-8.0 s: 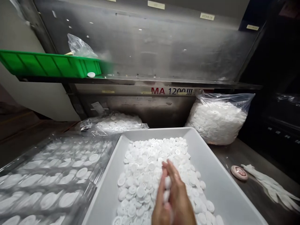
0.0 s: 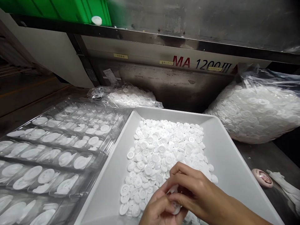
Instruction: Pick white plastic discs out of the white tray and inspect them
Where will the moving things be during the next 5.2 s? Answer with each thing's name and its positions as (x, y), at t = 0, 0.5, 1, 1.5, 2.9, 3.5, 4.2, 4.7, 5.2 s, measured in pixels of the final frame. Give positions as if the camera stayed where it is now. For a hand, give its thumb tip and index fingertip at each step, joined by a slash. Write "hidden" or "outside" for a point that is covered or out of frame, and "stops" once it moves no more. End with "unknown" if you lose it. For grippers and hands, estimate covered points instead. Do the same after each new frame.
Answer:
handful of white plastic discs: (175, 200) (173, 197) (178, 192) (175, 192) (186, 205) (177, 190) (176, 185) (179, 189) (180, 192)
left hand: (180, 205)/(180, 186) (173, 194)/(180, 172) (167, 180)/(178, 171) (164, 178)/(174, 172) (175, 187)/(193, 180) (168, 181)/(178, 169) (166, 182)/(171, 168) (169, 185)/(177, 167) (168, 181)/(181, 171)
right hand: (176, 196)/(168, 197) (185, 195)/(171, 190) (184, 191)/(173, 178) (195, 194)/(188, 182) (191, 169)/(188, 155) (179, 198)/(189, 167) (183, 194)/(187, 167) (183, 194)/(182, 167) (185, 199)/(185, 170)

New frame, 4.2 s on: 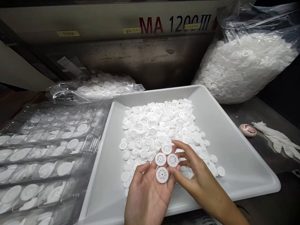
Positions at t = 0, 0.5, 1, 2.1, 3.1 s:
handful of white plastic discs: (165, 161) (168, 164) (169, 166) stops
left hand: (155, 162)/(161, 147) (158, 163)/(165, 145) (156, 161)/(169, 148) (158, 166)/(170, 148) (157, 161)/(173, 149)
right hand: (173, 167)/(172, 143) (172, 167)/(168, 144) (175, 171)/(171, 146) (182, 169)/(179, 142) (179, 164)/(178, 143)

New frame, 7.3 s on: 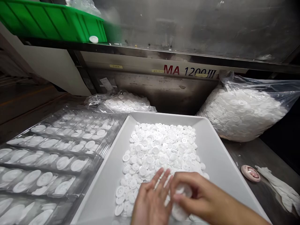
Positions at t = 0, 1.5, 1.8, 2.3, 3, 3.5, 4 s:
handful of white plastic discs: (181, 201) (165, 193) (165, 192) (162, 192) stops
white plastic disc: hidden hidden hidden hidden hidden outside (185, 205)
right hand: (174, 193)/(173, 196) (174, 187)/(166, 177) (175, 186)/(168, 176) (183, 179)/(182, 177) (218, 222)/(210, 222) outside (189, 205)/(184, 204)

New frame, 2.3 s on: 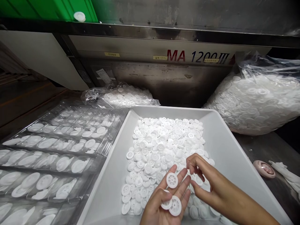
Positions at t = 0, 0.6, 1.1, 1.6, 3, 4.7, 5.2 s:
handful of white plastic discs: (172, 196) (172, 198) (171, 200) (172, 199) (178, 199) (177, 197) (175, 192)
white plastic disc: hidden hidden outside (199, 212) (191, 192) (190, 192) (186, 188)
left hand: (172, 191)/(175, 168) (172, 202)/(175, 168) (170, 218)/(175, 168) (172, 218)/(176, 167) (179, 210)/(183, 171) (171, 201)/(182, 170) (169, 188)/(179, 168)
right hand: (194, 180)/(193, 179) (229, 219)/(220, 219) outside (204, 212)/(199, 212) (194, 201)/(191, 186) unknown

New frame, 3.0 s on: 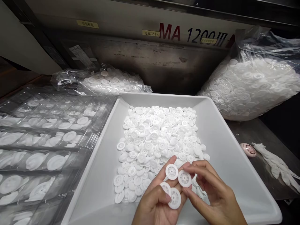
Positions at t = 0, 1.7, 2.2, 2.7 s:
handful of white plastic discs: (172, 186) (171, 185) (168, 180) (170, 181)
white plastic disc: (185, 179) (183, 179) (179, 175) (181, 176)
left hand: (172, 197)/(177, 159) (164, 191)/(175, 158) (162, 177)/(172, 156) (164, 177)/(172, 157)

